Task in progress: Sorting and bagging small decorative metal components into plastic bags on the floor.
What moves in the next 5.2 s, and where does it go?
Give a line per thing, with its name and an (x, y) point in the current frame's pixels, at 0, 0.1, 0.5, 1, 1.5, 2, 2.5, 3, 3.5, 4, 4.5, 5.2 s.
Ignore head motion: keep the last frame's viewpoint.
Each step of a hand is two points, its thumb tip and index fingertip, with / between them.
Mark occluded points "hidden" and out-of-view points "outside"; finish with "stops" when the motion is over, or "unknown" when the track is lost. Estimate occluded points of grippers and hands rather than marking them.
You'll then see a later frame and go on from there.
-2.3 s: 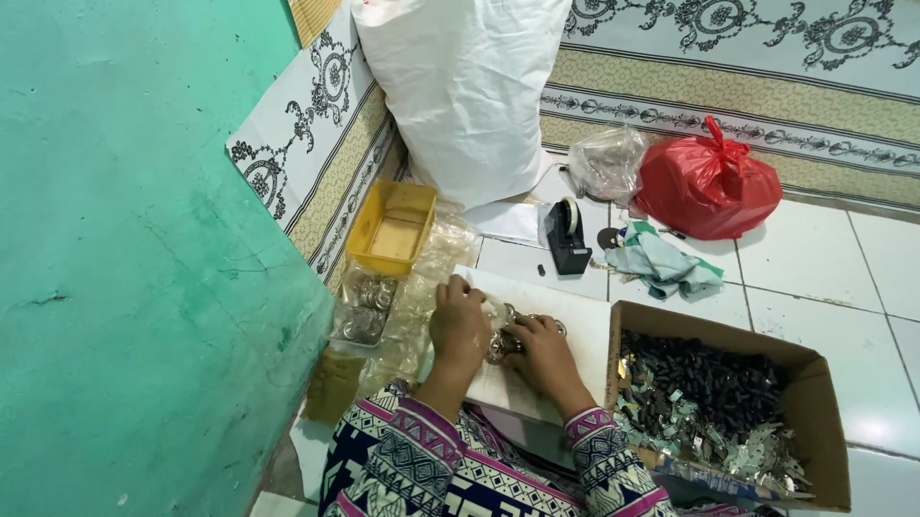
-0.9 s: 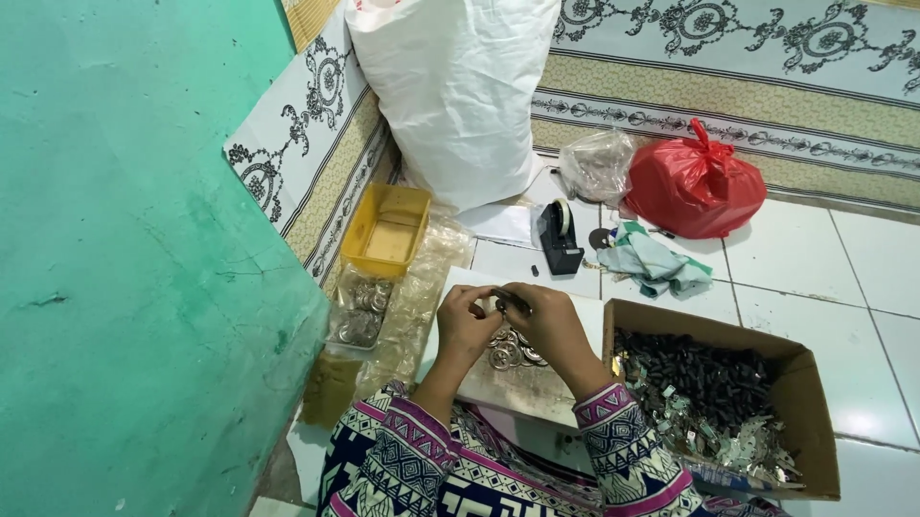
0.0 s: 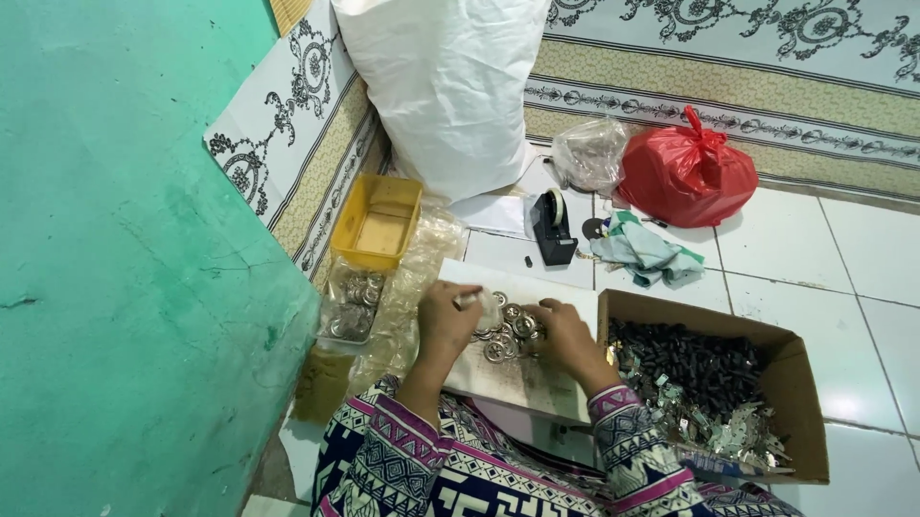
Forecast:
small clear plastic bag: (483, 307) (493, 322) (505, 323) (502, 320) (503, 316) (485, 312) (497, 322) (502, 322) (500, 322) (490, 314) (467, 315) (496, 325)
bunch of round metal ornaments: (526, 326) (524, 328) (523, 343) (522, 343) (531, 299) (501, 302) hidden hidden hidden hidden hidden hidden
bunch of round metal ornaments: hidden hidden hidden hidden hidden hidden (521, 342) (527, 347) (533, 304) (505, 303) hidden hidden
left hand: (470, 307)/(477, 291) (480, 317)/(486, 303) (495, 318)/(499, 298) (487, 315)/(495, 295) (493, 318)/(495, 294) (489, 315)/(493, 293) (485, 325)/(490, 307) (487, 319)/(493, 299) (494, 321)/(495, 296) (491, 319)/(493, 294) (468, 315)/(471, 298) (482, 314)/(488, 296)
right hand: (524, 350)/(524, 311) (521, 360)/(515, 316) (521, 347)/(521, 340) (533, 341)/(526, 334) (541, 301)/(542, 286) (495, 310)/(497, 293) (515, 359)/(512, 329) (535, 335)/(526, 326) (536, 312)/(535, 303) (501, 307)/(504, 297) (531, 350)/(540, 321) (531, 357)/(526, 336)

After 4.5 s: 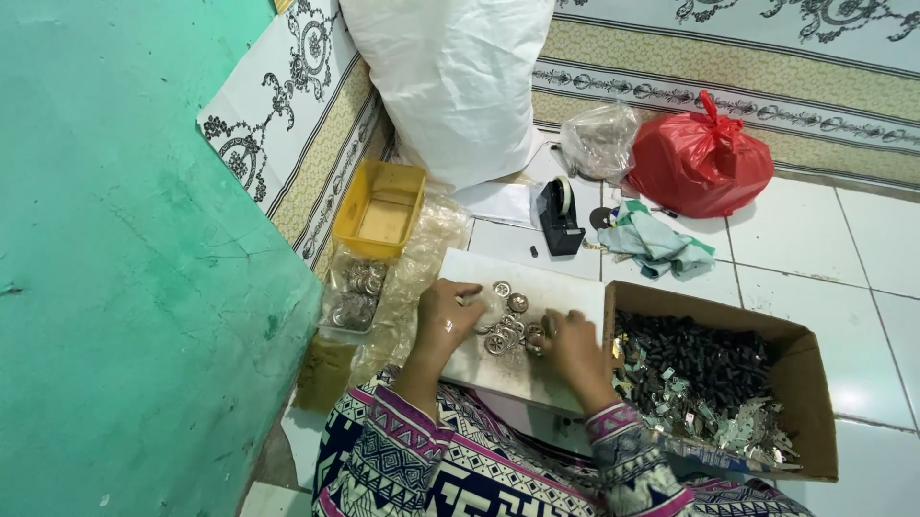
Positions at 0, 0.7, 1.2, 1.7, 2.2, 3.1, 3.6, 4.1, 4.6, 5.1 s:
small clear plastic bag: (473, 306) (502, 317) (494, 305) (478, 317) (461, 301) (492, 305) (461, 310) (461, 299) (465, 297) (475, 304)
bunch of round metal ornaments: (536, 339) (529, 338) (518, 287) (481, 299) hidden hidden hidden hidden hidden hidden
bunch of round metal ornaments: hidden hidden hidden hidden (473, 325) (540, 285) (484, 291) hidden hidden hidden
bunch of round metal ornaments: hidden hidden hidden hidden hidden hidden hidden hidden (487, 323) (515, 297)
left hand: (474, 306)/(477, 289) (488, 305)/(494, 287) (492, 310)/(492, 286) (467, 301)/(477, 288) (437, 294)/(452, 290) (489, 311)/(498, 287) (462, 287)/(464, 272) (449, 277)/(451, 263) (455, 279)/(453, 262) (470, 281)/(466, 267)
right hand: (538, 342)/(548, 313) (538, 349)/(532, 328) (519, 294)/(519, 261) (489, 292)/(491, 275) (473, 335)/(472, 317) (546, 295)/(546, 264) (480, 295)/(461, 267) (495, 268)/(478, 231) (489, 323)/(481, 315) (510, 310)/(511, 290)

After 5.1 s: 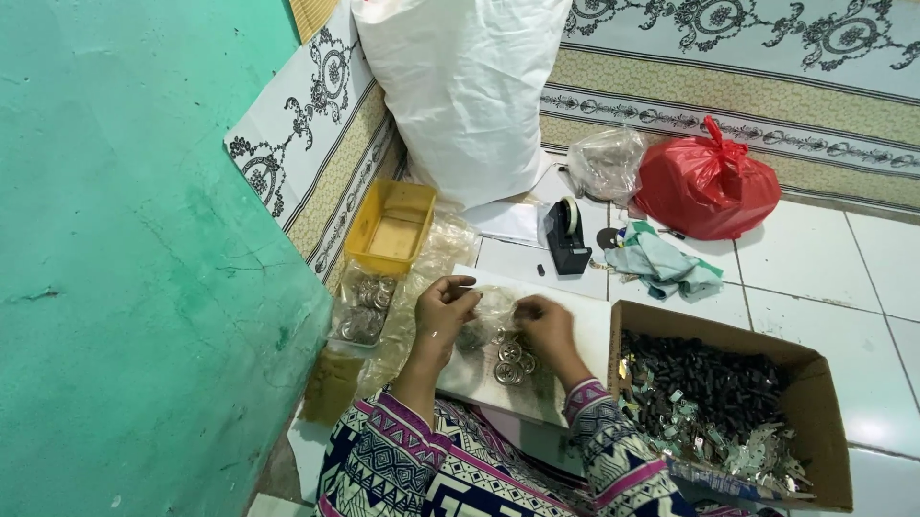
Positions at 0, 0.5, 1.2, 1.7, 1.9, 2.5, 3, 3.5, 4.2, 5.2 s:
small clear plastic bag: (482, 320) (481, 318) (493, 320) (499, 319) (498, 321) (489, 331) (485, 329) (487, 324) (474, 313) (502, 320)
bunch of round metal ornaments: hidden hidden (514, 354) (528, 348) (550, 325) (511, 295) (498, 294) hidden hidden hidden
bunch of round metal ornaments: hidden hidden hidden hidden (526, 360) (526, 360) (526, 360) (526, 360) (505, 337) (523, 360)
left hand: (477, 297)/(473, 284) (477, 293)/(472, 282) (489, 301)/(483, 285) (496, 301)/(490, 286) (494, 300)/(489, 285) (492, 300)/(489, 284) (483, 299)/(487, 284) (474, 296)/(484, 285) (459, 286)/(455, 271) (492, 296)/(486, 278)
right hand: (515, 327)/(517, 307) (504, 293)/(502, 276) (519, 370)/(509, 341) (523, 364)/(529, 346) (538, 338)/(545, 323) (504, 316)/(500, 289) (509, 308)/(505, 299) (504, 311)/(502, 288) (503, 345)/(503, 328) (520, 378)/(521, 345)

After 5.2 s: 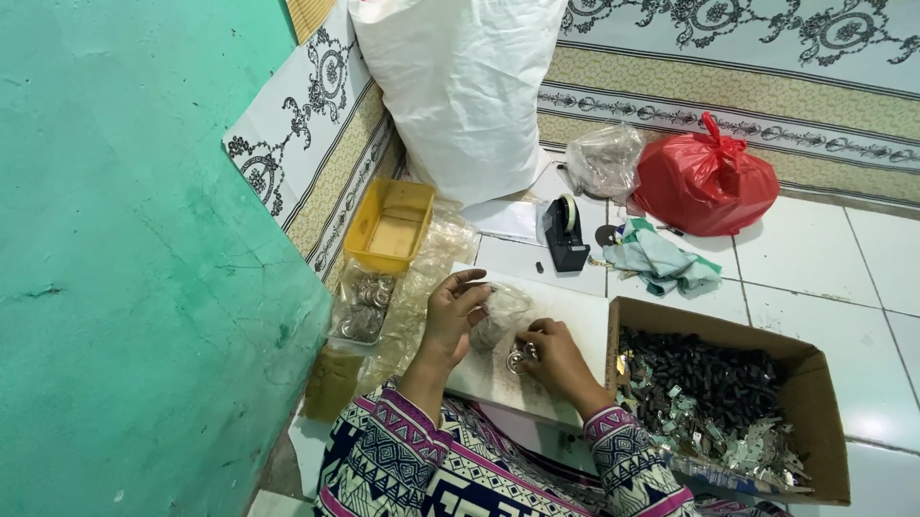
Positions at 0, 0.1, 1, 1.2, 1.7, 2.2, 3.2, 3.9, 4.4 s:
small clear plastic bag: (499, 314) (502, 320) (506, 319) (498, 325) (509, 325) (537, 355) (551, 317) (535, 332) (536, 334)
bunch of round metal ornaments: (520, 355) (520, 357) (551, 282) (513, 297) hidden hidden hidden hidden hidden
left hand: (488, 291)/(482, 273) (492, 293)/(486, 276) (503, 288)/(495, 276) (498, 286)/(491, 275) (500, 300)/(495, 281) (525, 320)/(522, 315) (548, 373)/(539, 334) (550, 288)/(538, 283) (545, 287)/(542, 274)
right hand: (518, 373)/(519, 340) (517, 372)/(515, 345) (538, 293)/(545, 261) (518, 303)/(504, 277) (537, 318)/(543, 312) (569, 329)/(566, 322) (574, 301)/(582, 281) (566, 279)/(570, 270) (556, 301)/(562, 291)

